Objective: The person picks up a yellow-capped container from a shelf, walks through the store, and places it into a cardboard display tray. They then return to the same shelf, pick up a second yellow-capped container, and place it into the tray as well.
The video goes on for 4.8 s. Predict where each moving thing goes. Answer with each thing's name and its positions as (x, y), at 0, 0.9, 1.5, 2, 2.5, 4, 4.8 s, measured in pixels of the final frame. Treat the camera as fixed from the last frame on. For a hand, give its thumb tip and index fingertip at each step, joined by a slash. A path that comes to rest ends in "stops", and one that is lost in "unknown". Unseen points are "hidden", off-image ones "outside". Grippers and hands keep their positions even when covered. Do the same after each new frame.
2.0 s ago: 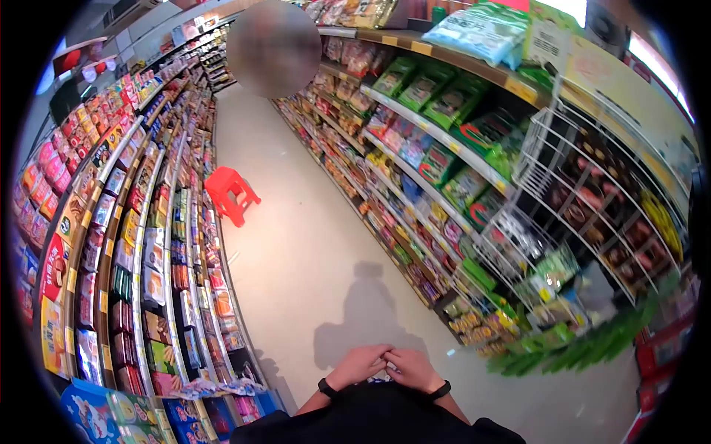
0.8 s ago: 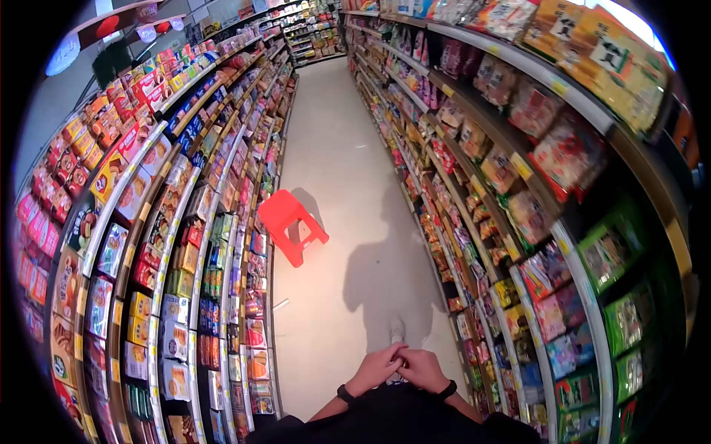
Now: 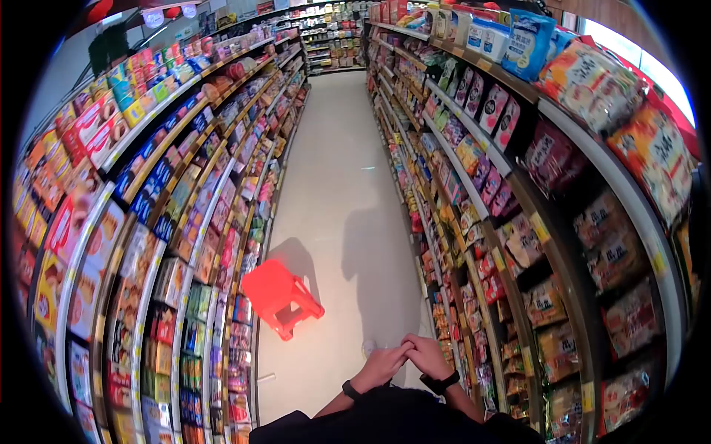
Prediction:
left hand: (408, 356)/(412, 345) (370, 172)/(373, 167) (357, 125)/(357, 125) (357, 110)/(361, 107) (355, 87)/(354, 88) (378, 70)/(383, 71) (382, 63)/(389, 62)
right hand: (404, 349)/(403, 344) (368, 167)/(370, 169) (356, 122)/(358, 122) (356, 107)/(359, 110) (360, 81)/(363, 82) (374, 56)/(375, 56) (389, 59)/(392, 59)

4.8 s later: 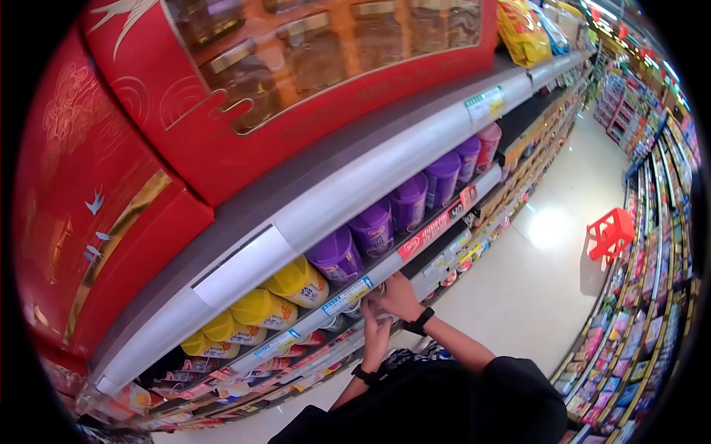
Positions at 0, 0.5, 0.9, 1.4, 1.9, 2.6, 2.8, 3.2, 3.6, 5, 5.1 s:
yellow-capped container: (377, 300) (432, 314) (522, 294) (573, 284) (609, 232) (615, 180) (617, 176) (626, 160) (627, 154) (633, 131) (635, 129)
left hand: (391, 319)/(369, 293) (423, 305)/(425, 302) (526, 293)/(510, 287) (574, 284)/(565, 283) (609, 228)/(603, 232) (596, 173)/(591, 174) (592, 177)/(586, 175) (607, 158)/(601, 159) (613, 146)/(608, 148) (632, 133)/(631, 135) (634, 131)/(634, 134)
right hand: (370, 292)/(374, 272) (438, 323)/(442, 296) (526, 302)/(532, 280) (577, 283)/(583, 272) (609, 231)/(613, 225) (616, 183)/(615, 176) (617, 178)/(617, 172) (625, 161)/(626, 158) (626, 155)/(626, 152) (636, 128)/(636, 126) (637, 126)/(637, 125)

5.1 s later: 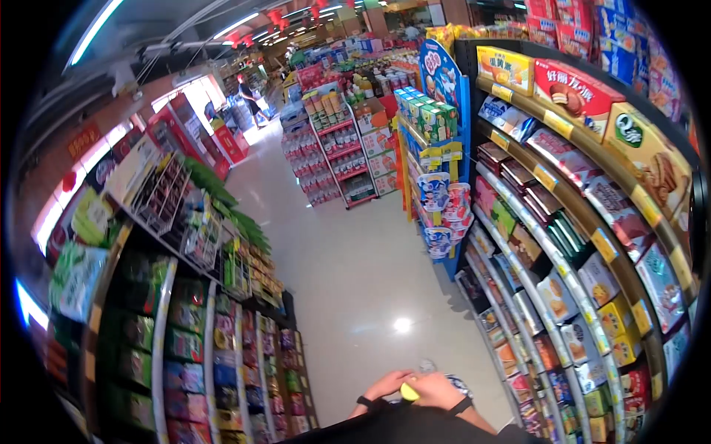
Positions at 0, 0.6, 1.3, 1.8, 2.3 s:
yellow-capped container: (409, 391) (369, 259) (344, 189) (334, 140) (330, 107)
left hand: (411, 377)/(416, 374) (368, 257)/(374, 262) (344, 195)/(349, 197) (337, 144)/(338, 146) (331, 114)/(331, 110)
right hand: (413, 402)/(406, 382) (370, 257)/(360, 242) (344, 179)/(338, 171) (333, 138)/(333, 134) (330, 106)/(327, 101)

